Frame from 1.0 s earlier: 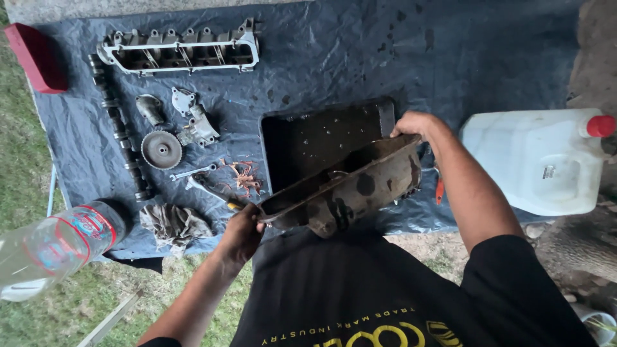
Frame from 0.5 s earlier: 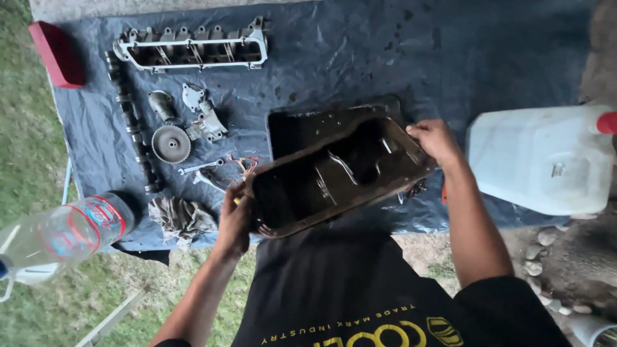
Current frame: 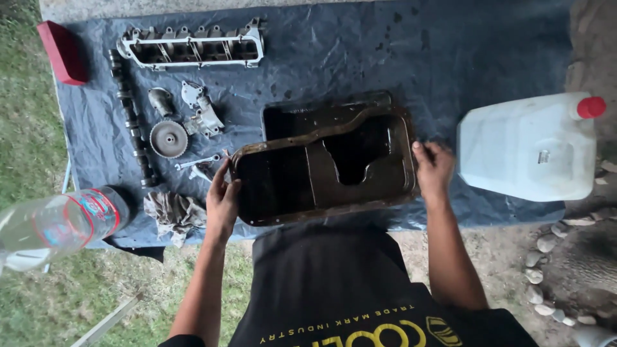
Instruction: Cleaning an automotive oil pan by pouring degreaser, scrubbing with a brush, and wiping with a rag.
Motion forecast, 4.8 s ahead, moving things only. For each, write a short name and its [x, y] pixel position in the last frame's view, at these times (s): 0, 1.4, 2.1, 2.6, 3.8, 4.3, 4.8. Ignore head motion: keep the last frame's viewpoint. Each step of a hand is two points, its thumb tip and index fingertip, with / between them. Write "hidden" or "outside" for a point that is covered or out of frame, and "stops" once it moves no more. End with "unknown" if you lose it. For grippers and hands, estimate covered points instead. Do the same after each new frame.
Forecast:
dirty metal oil pan: [323, 171] [357, 195] [347, 196] [341, 190] [328, 192] [325, 192] [330, 188]
left hand: [236, 183]/[227, 163] [268, 184]/[267, 170] [249, 198]/[248, 180] [252, 192]/[252, 182] [248, 181]/[245, 172] [241, 180]/[239, 173] [243, 171]/[245, 174]
right hand: [415, 142]/[418, 151] [457, 201]/[457, 208] [463, 172]/[463, 180] [449, 167]/[446, 175] [413, 187]/[396, 165] [402, 173]/[397, 167] [393, 165]/[393, 157]

